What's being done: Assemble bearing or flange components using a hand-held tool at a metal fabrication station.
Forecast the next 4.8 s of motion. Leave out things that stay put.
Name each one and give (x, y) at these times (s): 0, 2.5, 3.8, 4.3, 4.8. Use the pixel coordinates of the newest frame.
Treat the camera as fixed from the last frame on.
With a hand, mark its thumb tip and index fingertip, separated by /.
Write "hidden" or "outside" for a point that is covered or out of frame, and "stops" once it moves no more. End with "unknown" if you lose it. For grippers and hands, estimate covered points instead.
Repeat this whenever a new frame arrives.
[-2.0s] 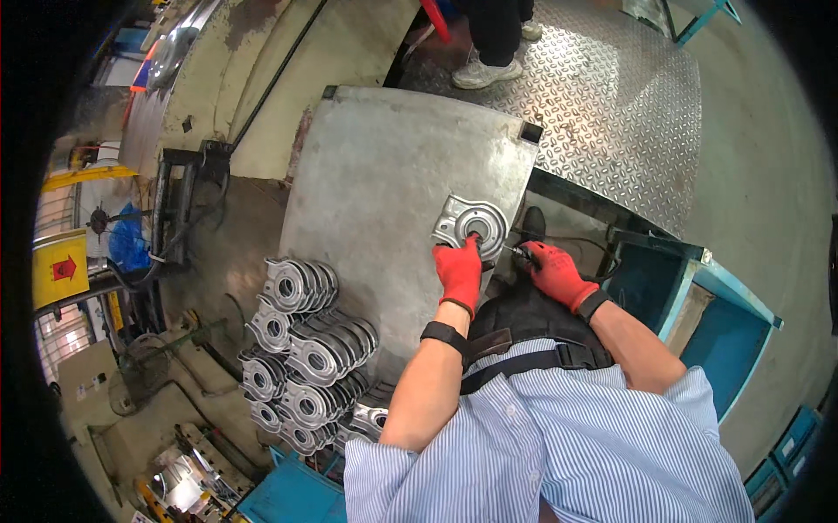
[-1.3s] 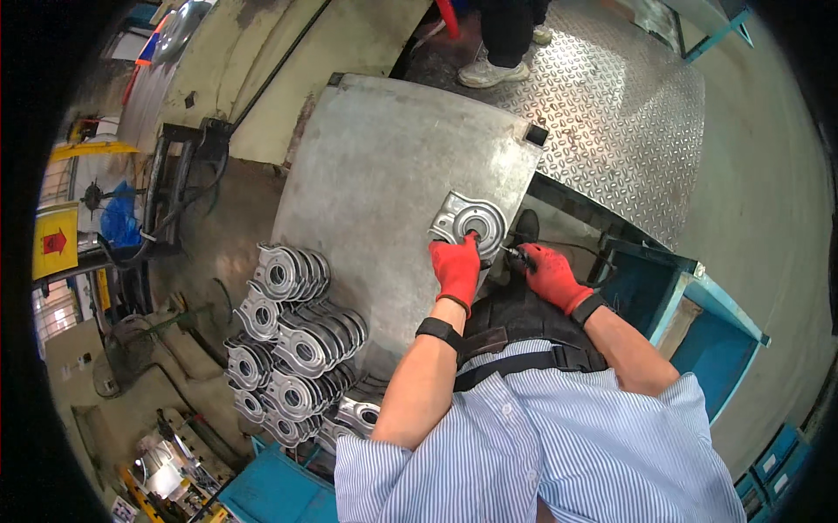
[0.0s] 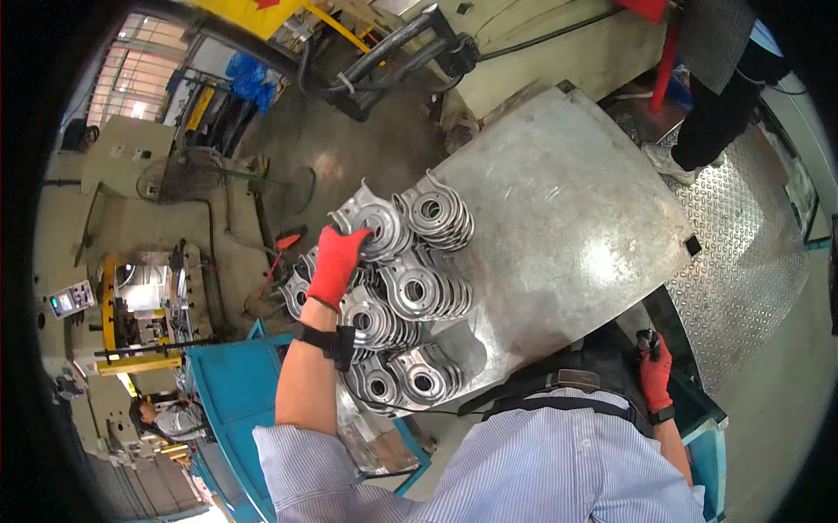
small black hand tool: (649, 344) (689, 347) (608, 342) (601, 339) (602, 339)
stamped metal flange: hidden (595, 207) (576, 294) stops
stamped metal flange: hidden (606, 219) (621, 248) stops
left hand: (370, 231)/(350, 231) (579, 212)/(592, 205) (574, 310)/(562, 313) stops
right hand: (648, 349)/(656, 333) (688, 355)/(694, 344) (610, 358)/(617, 339) stops

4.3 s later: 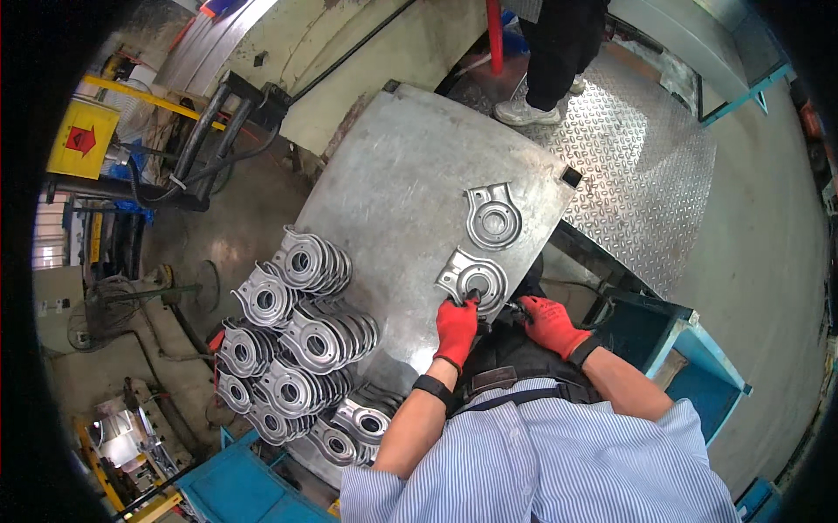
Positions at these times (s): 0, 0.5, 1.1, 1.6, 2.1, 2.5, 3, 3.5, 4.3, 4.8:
small black hand tool: (520, 310) (521, 310) (522, 309) (522, 307) (553, 289) (552, 291) (563, 298) (572, 293) (540, 293) (539, 293)
stamped metal flange: (474, 281) (475, 283) (476, 281) (477, 280) (365, 351) (286, 391) (280, 394) stops
stamped metal flange: (494, 218) (494, 218) (494, 218) (494, 218) (494, 218) (494, 218) (494, 218) (488, 218) (497, 263) (495, 264)
left hand: (478, 297)/(468, 303) (479, 298)/(468, 304) (479, 298)/(468, 306) (483, 296)/(469, 303) (356, 376)/(342, 372) (282, 399)/(265, 398) (334, 347)/(312, 330) (494, 227)/(465, 215) (498, 272)/(489, 275) (496, 270)/(487, 272)
right hand: (529, 320)/(526, 302) (533, 322)/(529, 302) (532, 321)/(531, 305) (531, 315)/(531, 299) (552, 294)/(553, 277) (552, 295)/(548, 284) (563, 307)/(569, 287) (571, 307)/(579, 287) (546, 307)/(546, 286) (548, 307)/(546, 288)

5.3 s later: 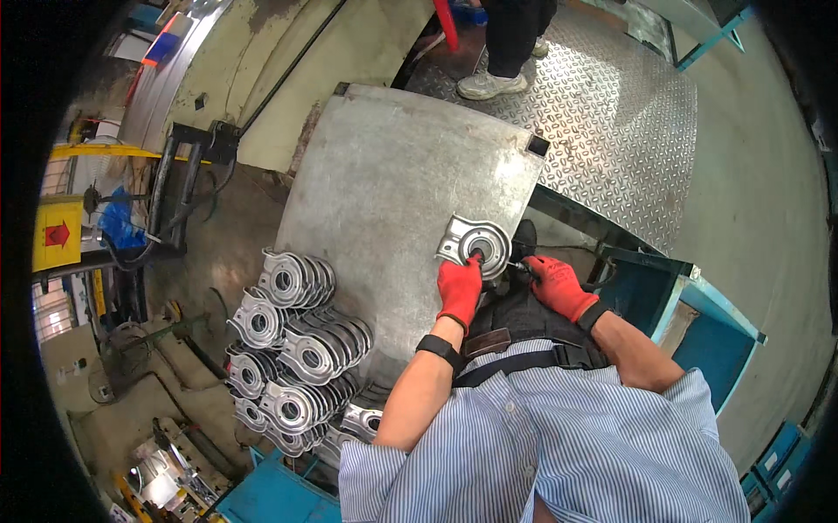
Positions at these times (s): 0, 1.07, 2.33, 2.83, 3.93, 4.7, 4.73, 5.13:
small black hand tool: (526, 269) (526, 266) (563, 259) (547, 263) (629, 251) (617, 236) stops
stamped metal flange: (477, 247) (473, 248) (278, 451) (282, 444) stops
stamped metal flange: hidden hidden hidden (207, 3) outside (192, 20) (193, 26) (314, 135)
left hand: (478, 255)/(470, 264) (478, 256)/(468, 264) (273, 450)/(271, 449) (281, 444)/(265, 447) outside (222, 34)/(206, 8) (218, 41)/(205, 14) (325, 121)/(324, 116)
right hand: (537, 282)/(531, 261) (536, 276)/(530, 255) (560, 260)/(560, 242) (546, 267)/(546, 256) (625, 258)/(627, 260) (619, 241)/(621, 241) (618, 238)/(618, 238) (612, 234)/(614, 230)

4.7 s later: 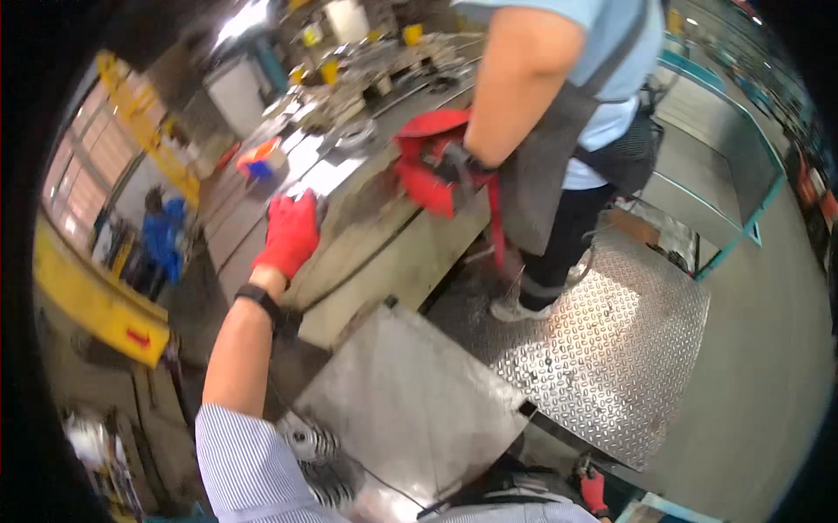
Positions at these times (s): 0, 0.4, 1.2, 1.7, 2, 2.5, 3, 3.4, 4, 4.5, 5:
small black hand tool: (585, 468) (583, 467) (571, 473) (547, 495) (540, 496) (496, 512) (488, 515) (490, 509) (483, 501) stops
stamped metal flange: (300, 200) (369, 376) (441, 441) (448, 434) (422, 445) (420, 490) (405, 499) (430, 486) (443, 476) stops
stamped metal flange: hidden (381, 385) (448, 442) (456, 433) (431, 446) (445, 443) stops
left hand: (316, 229)/(312, 191) (380, 372)/(379, 360) (439, 446)/(429, 442) (446, 437)/(445, 433) (424, 444)/(419, 435) (417, 501)/(411, 490) (396, 514)/(400, 513) (424, 498)/(429, 495) (443, 488)/(438, 491) stops
right hand: (586, 472)/(588, 471) (582, 468)/(585, 464) (568, 477)/(572, 465) (537, 498)/(546, 485) (530, 499)/(540, 485) (496, 517)/(494, 503) (488, 522)/(489, 508) (491, 517)/(492, 502) (487, 509)/(487, 495) stops

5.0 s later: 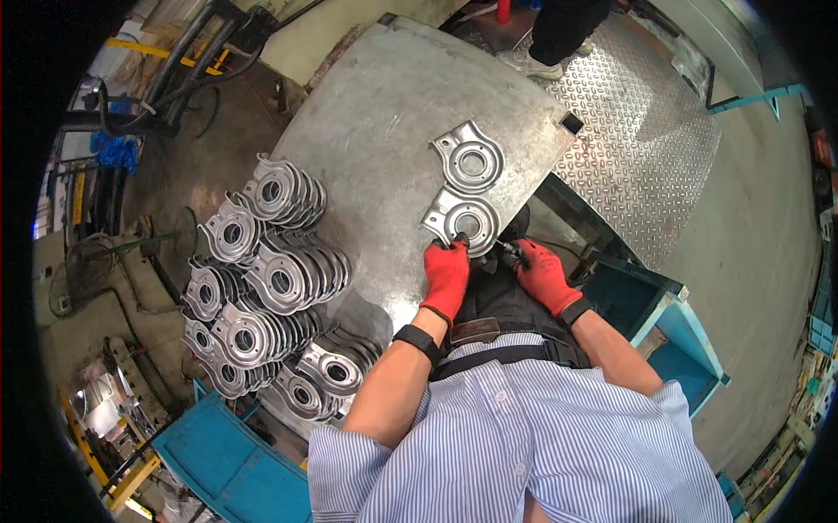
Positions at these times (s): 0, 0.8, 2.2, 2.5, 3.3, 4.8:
small black hand tool: (516, 254) (515, 255) (547, 241) (544, 245) (548, 248) (522, 241)
stamped metal flange: (463, 222) (461, 222) (458, 235) (349, 350) hidden (327, 377)
stamped metal flange: (469, 160) (469, 160) (469, 160) (469, 160) (469, 160) (476, 203)
left hand: (463, 240)/(460, 247) (463, 239)/(458, 255) (449, 246)/(447, 248) (338, 372)/(322, 367) (356, 322)/(335, 311) (477, 213)/(461, 214)
right hand: (520, 266)/(520, 245) (516, 264)/(519, 244) (543, 246)/(541, 230) (542, 250)/(538, 234) (544, 255)/(546, 235) (525, 254)/(527, 234)

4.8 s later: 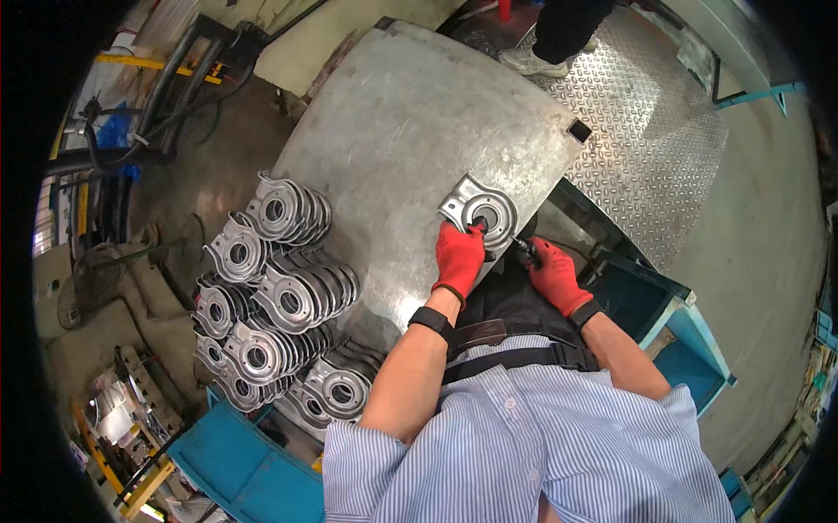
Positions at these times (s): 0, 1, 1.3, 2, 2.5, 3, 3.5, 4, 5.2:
small black hand tool: (529, 251) (539, 253) (564, 240) (554, 248) (572, 241) (612, 229) (638, 246) (626, 229) (596, 257)
stamped metal flange: (482, 214) (486, 212) (460, 239) (277, 303) stops
left hand: (484, 224)/(467, 225) (493, 222)/(472, 222) (457, 243)/(442, 240) (294, 314)/(270, 310) (278, 147)/(242, 129) unknown
right hand: (532, 264)/(534, 243) (544, 259)/(545, 237) (557, 246)/(558, 231) (556, 253)/(555, 243) (573, 249)/(577, 231) (611, 233)/(614, 228) (636, 250)/(640, 242) (624, 229)/(629, 219) (597, 262)/(599, 246)

